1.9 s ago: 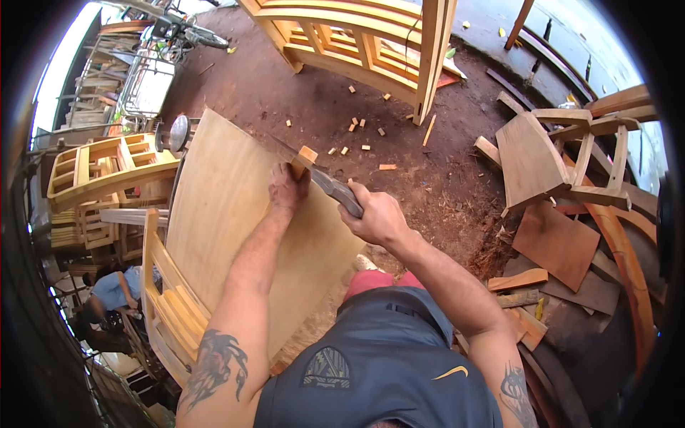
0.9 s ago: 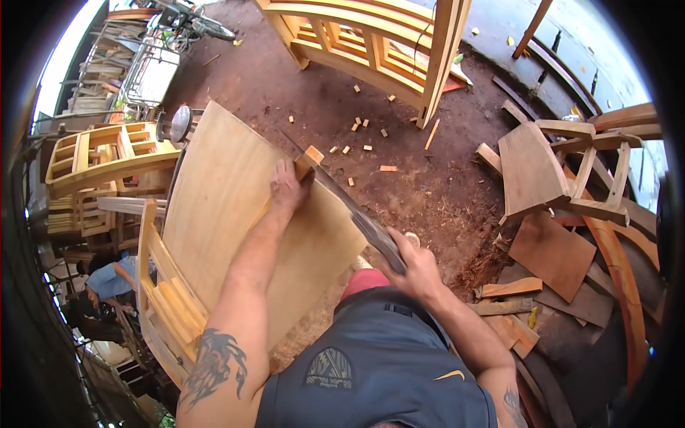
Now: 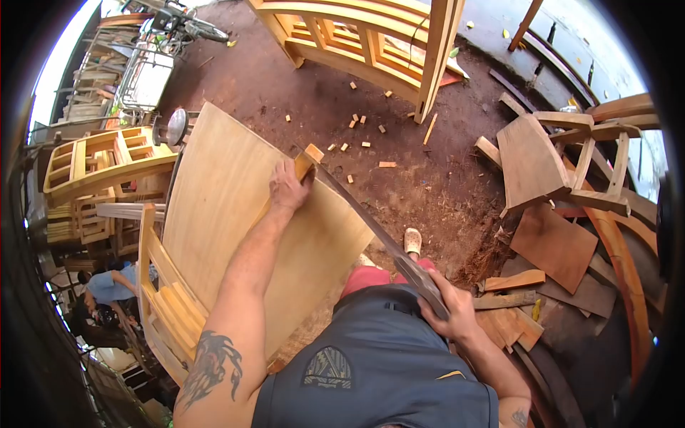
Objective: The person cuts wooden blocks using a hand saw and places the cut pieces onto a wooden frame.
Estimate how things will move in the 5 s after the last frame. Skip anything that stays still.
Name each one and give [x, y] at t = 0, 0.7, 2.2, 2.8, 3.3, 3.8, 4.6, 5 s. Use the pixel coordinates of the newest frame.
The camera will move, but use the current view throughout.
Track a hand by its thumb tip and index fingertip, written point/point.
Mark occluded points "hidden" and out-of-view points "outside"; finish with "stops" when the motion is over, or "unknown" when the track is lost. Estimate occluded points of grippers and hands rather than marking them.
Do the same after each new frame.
hand saw: [381, 234] [355, 207] [336, 190] [402, 274] [357, 212] [364, 255] [371, 248] [293, 161]
long wooden block: [287, 184] [289, 182] [280, 181] [279, 203] stops
right hand: [419, 301]/[431, 267] [393, 273]/[404, 239] [374, 245]/[383, 215] [422, 327]/[433, 290] [382, 252]/[390, 225] [396, 318]/[403, 280] [405, 311]/[412, 273] [315, 190]/[321, 170]

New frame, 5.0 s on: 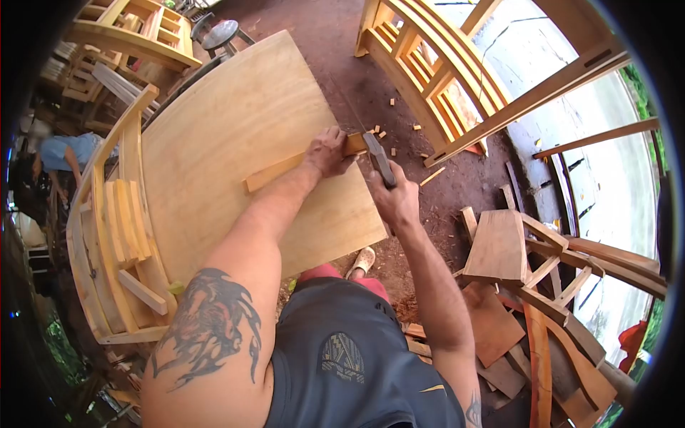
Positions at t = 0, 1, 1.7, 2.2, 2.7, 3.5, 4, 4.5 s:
hand saw: [369, 139] [402, 222] [414, 246] [417, 236] [411, 264] [417, 264] [417, 277] [422, 288]
long wooden block: [306, 162] [305, 162] [307, 158] [307, 159] [312, 150] [304, 171] [302, 173] [304, 183]
left hand: [354, 155]/[344, 138] [355, 154]/[342, 138] [354, 154]/[343, 139] [355, 149]/[342, 135] [353, 142]/[342, 132] [355, 162]/[346, 143] [348, 159]/[347, 143] [353, 169]/[350, 153]
right hand: [375, 176]/[385, 163] [414, 287]/[429, 260] [428, 324]/[452, 290] [431, 309]/[448, 278] [413, 308]/[426, 287] [425, 333]/[439, 314] [424, 341]/[440, 325] [432, 355]/[447, 338]

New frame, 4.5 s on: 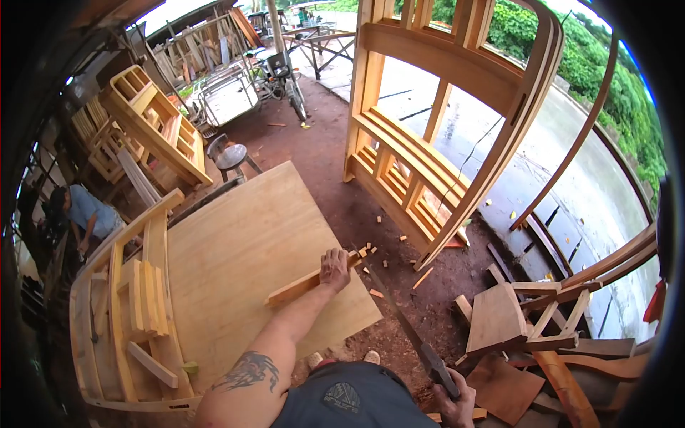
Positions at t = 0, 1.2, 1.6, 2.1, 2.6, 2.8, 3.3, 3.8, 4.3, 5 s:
hand saw: [412, 334] [406, 306] [392, 305] [397, 307] [376, 264] [374, 262] [379, 278] [392, 310] [363, 266] [421, 364]
long wooden block: [312, 280] [315, 271] [323, 264] [324, 264] [323, 265] [318, 265] [312, 272] [312, 270] [310, 270] [305, 238]
left hand: [349, 268]/[346, 255] [341, 269]/[341, 251] [344, 265]/[344, 246] [349, 263]/[341, 249] [350, 265]/[343, 251] [350, 264]/[341, 251] [350, 265]/[340, 250] [350, 264]/[339, 249] [350, 265]/[339, 250] [325, 211]/[310, 194]
right hand: [435, 386]/[444, 370] [422, 356]/[432, 339] [402, 345]/[411, 329] [411, 350]/[420, 332] [385, 298]/[393, 285] [383, 295]/[391, 282] [389, 309]/[395, 295] [405, 351]/[413, 335] [375, 300]/[382, 289] [425, 381]/[432, 386]

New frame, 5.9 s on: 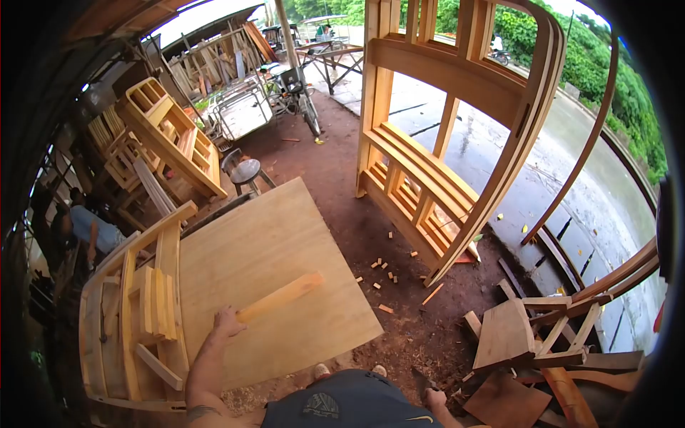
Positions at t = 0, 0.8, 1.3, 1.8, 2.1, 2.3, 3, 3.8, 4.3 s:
hand saw: [422, 381] [418, 340] [408, 333] [387, 329] [406, 326] [398, 327] [410, 334] [397, 320] [400, 332]
long wooden block: [276, 300] [311, 280] [309, 285] [309, 285] [309, 285] [309, 285] [323, 276] [316, 280] [314, 283]
left hand: [248, 327]/[238, 313] [320, 290]/[313, 270] [337, 341]/[333, 334] [304, 393]/[321, 400] [320, 375]/[317, 375] [319, 318]/[309, 305] [335, 282]/[330, 263] [350, 254]/[339, 261] [349, 254]/[340, 259]
right hand: [427, 391]/[427, 397] [422, 374]/[431, 368] [409, 361]/[418, 349] [403, 362]/[407, 352] [415, 353]/[418, 352] [413, 355]/[416, 352] [414, 371]/[426, 355] [414, 356]/[419, 341] [420, 361]/[423, 349]

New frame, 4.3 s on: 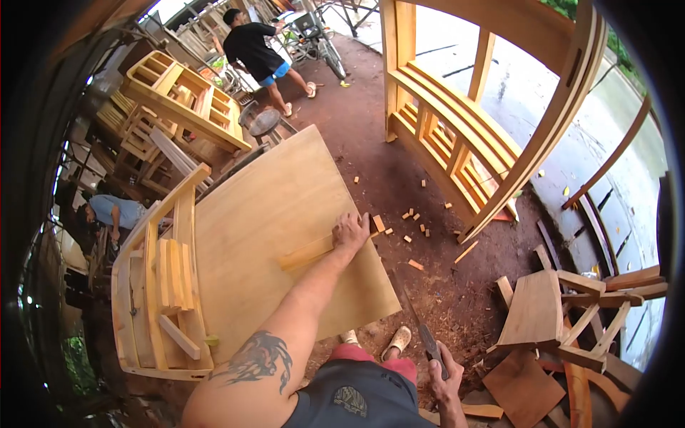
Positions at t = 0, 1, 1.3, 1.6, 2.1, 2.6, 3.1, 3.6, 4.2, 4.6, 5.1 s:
hand saw: [415, 318] [387, 250] [395, 266] [409, 302] [394, 267] [382, 238] [413, 320] [386, 251] [379, 232] [411, 319] [381, 238]
right hand: [433, 357]/[439, 340] [400, 283]/[407, 270] [407, 302]/[415, 287] [422, 342]/[430, 326] [405, 309]/[413, 293] [392, 269]/[400, 255] [422, 361]/[432, 345] [396, 286]/[405, 272] [385, 255]/[393, 244] [419, 361]/[432, 341] [394, 270]/[403, 258]

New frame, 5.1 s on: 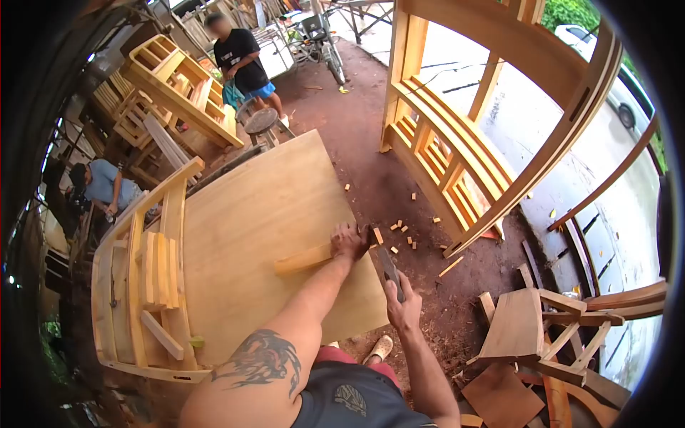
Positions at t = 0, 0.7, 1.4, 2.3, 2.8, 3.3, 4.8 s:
hand saw: [381, 250] [380, 248] [376, 240] [383, 258] [382, 258] [406, 337] [402, 316]
right hand: [392, 283]/[400, 271] [389, 277]/[397, 265] [382, 265]/[388, 255] [392, 293]/[398, 280] [389, 291]/[395, 278] [411, 370]/[421, 353] [410, 353]/[416, 340]

